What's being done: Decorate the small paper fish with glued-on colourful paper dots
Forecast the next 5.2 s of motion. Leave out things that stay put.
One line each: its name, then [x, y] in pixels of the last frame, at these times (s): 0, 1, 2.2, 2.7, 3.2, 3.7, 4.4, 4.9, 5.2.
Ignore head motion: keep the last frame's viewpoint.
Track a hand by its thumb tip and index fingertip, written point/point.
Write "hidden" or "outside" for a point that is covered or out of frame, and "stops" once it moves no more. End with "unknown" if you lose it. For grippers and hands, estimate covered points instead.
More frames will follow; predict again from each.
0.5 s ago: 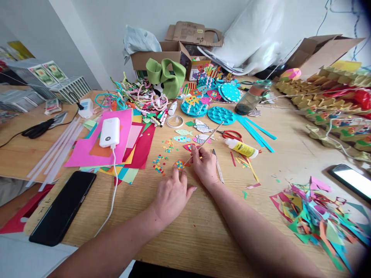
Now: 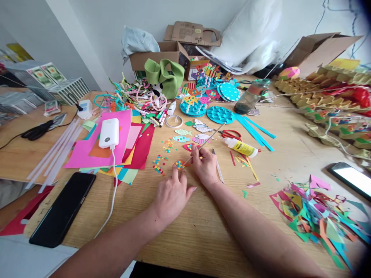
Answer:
thin wooden stick: [205, 143] [212, 142] [220, 162] [220, 165] [221, 166] [219, 165] [219, 165] [219, 166] [220, 170]
right hand: [193, 146]/[192, 157] [202, 139]/[197, 149] [198, 165]/[199, 166] [197, 166]/[198, 169] [196, 165]/[197, 168] [196, 164]/[197, 168] stops

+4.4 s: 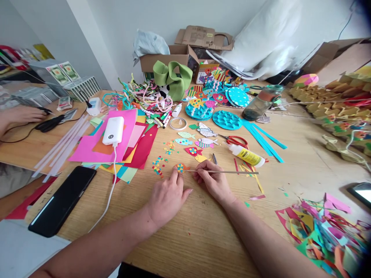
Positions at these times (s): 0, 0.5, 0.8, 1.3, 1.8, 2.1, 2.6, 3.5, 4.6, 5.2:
thin wooden stick: [221, 172] [221, 173] [222, 177] [222, 178] [223, 178] [222, 179] [222, 180] [223, 181] [223, 181] [233, 179]
right hand: [197, 169]/[197, 174] [197, 169]/[197, 174] [197, 171]/[196, 176] [197, 172]/[196, 177] [198, 172]/[197, 177] [197, 173]/[196, 177] [197, 173]/[196, 177] [199, 173]/[197, 178] [199, 172]/[197, 177] [204, 168]/[202, 171]

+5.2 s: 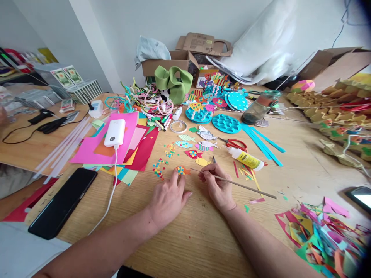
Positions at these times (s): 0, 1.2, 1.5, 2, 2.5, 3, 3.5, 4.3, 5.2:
thin wooden stick: [232, 182] [191, 131] [183, 133] [183, 133] [188, 131] [185, 148] [185, 145] [183, 133] [196, 133]
right hand: [204, 171]/[202, 174] [174, 135]/[178, 141] [173, 138]/[176, 146] [172, 140]/[175, 148] [174, 139]/[176, 148] [168, 141]/[165, 145] [171, 140]/[168, 144] [171, 138]/[173, 149] [183, 134]/[181, 148]

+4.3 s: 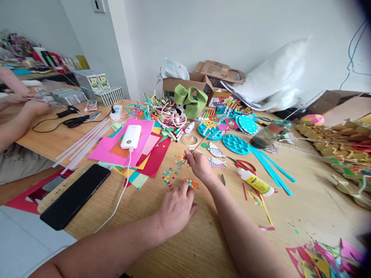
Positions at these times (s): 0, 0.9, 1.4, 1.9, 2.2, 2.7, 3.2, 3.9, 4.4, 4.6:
thin wooden stick: [197, 147] [211, 148] [216, 169] stops
right hand: [186, 150]/[185, 161] [200, 147]/[193, 161] [204, 168]/[199, 181] [203, 169]/[198, 182] [203, 169]/[198, 182] [202, 169]/[197, 182] [201, 170]/[197, 182] [201, 170]/[197, 182] [202, 169]/[197, 182] [204, 167]/[198, 181]

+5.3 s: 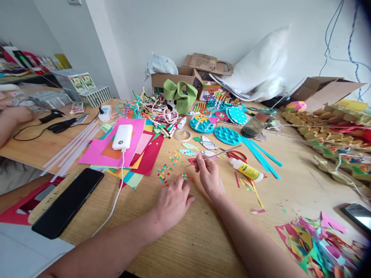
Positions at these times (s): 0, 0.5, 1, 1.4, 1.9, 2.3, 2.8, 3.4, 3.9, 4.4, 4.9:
thin wooden stick: [214, 156] [194, 133] [190, 137] [190, 140] [210, 149] [210, 158] [206, 159] stops
right hand: [198, 154]/[192, 163] [182, 137]/[182, 147] [179, 141]/[180, 148] [179, 142]/[179, 149] [194, 151]/[192, 161] [198, 161]/[196, 171] [194, 163]/[194, 174] [194, 164]/[192, 173] [194, 164]/[193, 174] stops

